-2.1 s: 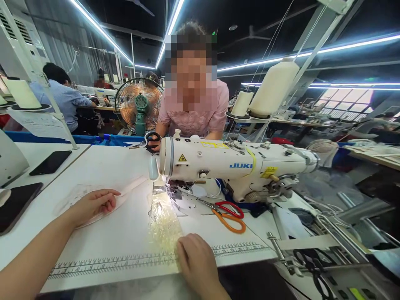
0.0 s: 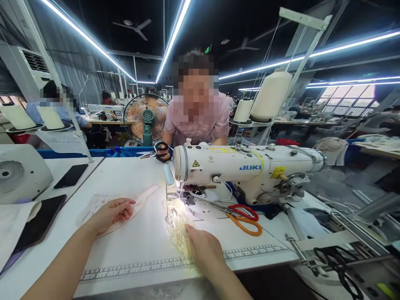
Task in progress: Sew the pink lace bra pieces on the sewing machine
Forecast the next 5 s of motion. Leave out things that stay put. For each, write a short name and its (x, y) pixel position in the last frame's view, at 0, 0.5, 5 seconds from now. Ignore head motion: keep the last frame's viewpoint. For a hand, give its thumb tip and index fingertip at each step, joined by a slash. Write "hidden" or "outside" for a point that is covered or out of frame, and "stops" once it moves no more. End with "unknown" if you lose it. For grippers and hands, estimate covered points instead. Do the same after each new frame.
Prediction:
right hand: (195, 236)/(186, 224) (192, 237)/(184, 233) unknown

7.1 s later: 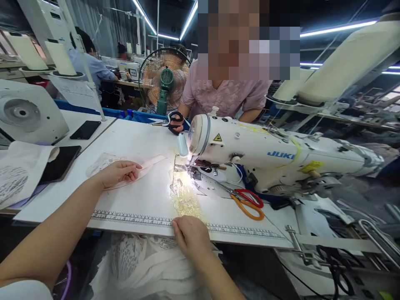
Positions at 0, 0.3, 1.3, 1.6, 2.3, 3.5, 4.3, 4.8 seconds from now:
pink lace bra piece with strap: (122, 169) (121, 169) (115, 169) stops
right hand: (176, 222)/(174, 230) (177, 221)/(175, 230) (179, 219)/(175, 225) (202, 203)/(196, 203) (203, 204)/(199, 204) (201, 204)/(199, 208) stops

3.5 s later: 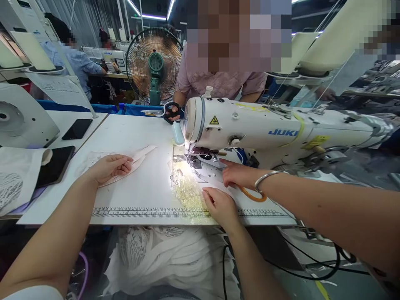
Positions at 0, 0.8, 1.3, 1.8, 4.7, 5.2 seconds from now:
left hand: (130, 159)/(132, 161) (130, 159)/(133, 161) (130, 159)/(133, 162) (131, 160)/(133, 162) (97, 160)/(97, 156) (104, 179)/(98, 167)
right hand: (203, 192)/(201, 196) (205, 193)/(201, 197) (205, 192)/(200, 196) (205, 192)/(201, 197) (201, 204)/(201, 215) (201, 205)/(199, 213)

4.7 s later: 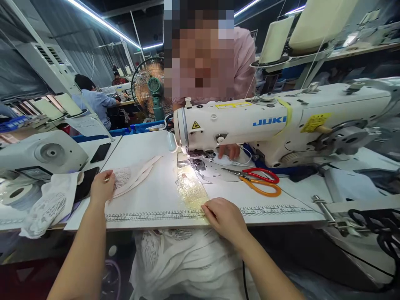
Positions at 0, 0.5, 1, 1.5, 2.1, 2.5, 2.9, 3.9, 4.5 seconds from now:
left hand: (115, 176)/(116, 173) (122, 191)/(117, 182) stops
right hand: (204, 206)/(208, 216) (205, 206)/(206, 215) (203, 183)/(210, 170) (201, 204)/(199, 195) (212, 181)/(214, 170) (201, 170)/(209, 165) (195, 168)/(203, 164) (219, 171)/(220, 162) (226, 167)/(225, 165)

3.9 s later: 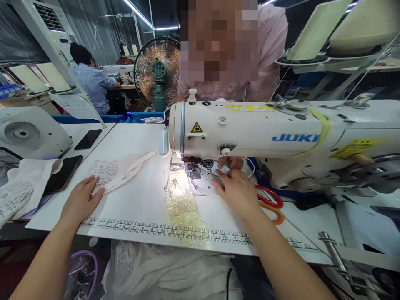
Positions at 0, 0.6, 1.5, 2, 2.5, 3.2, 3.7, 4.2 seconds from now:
right hand: (215, 181)/(217, 171) (223, 179)/(223, 175) (217, 178)/(220, 169) stops

